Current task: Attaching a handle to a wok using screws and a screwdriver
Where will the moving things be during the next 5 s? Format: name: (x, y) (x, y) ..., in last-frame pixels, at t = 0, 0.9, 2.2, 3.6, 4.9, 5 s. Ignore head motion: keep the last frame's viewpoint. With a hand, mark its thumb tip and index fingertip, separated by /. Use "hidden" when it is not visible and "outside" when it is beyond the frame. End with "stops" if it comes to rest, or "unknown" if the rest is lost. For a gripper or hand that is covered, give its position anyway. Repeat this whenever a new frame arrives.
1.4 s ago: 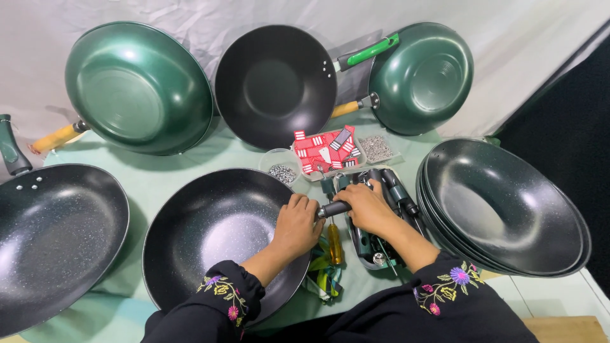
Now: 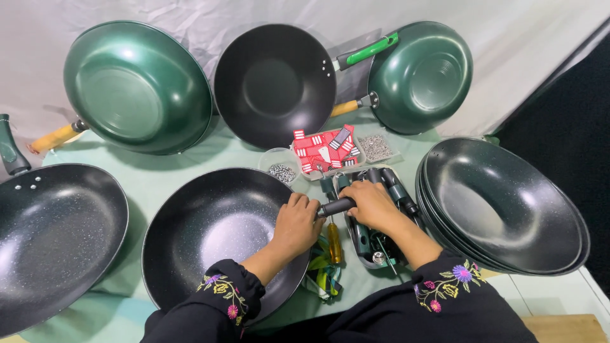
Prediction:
right hand: (349, 214)/(342, 199) (364, 208)/(353, 194) stops

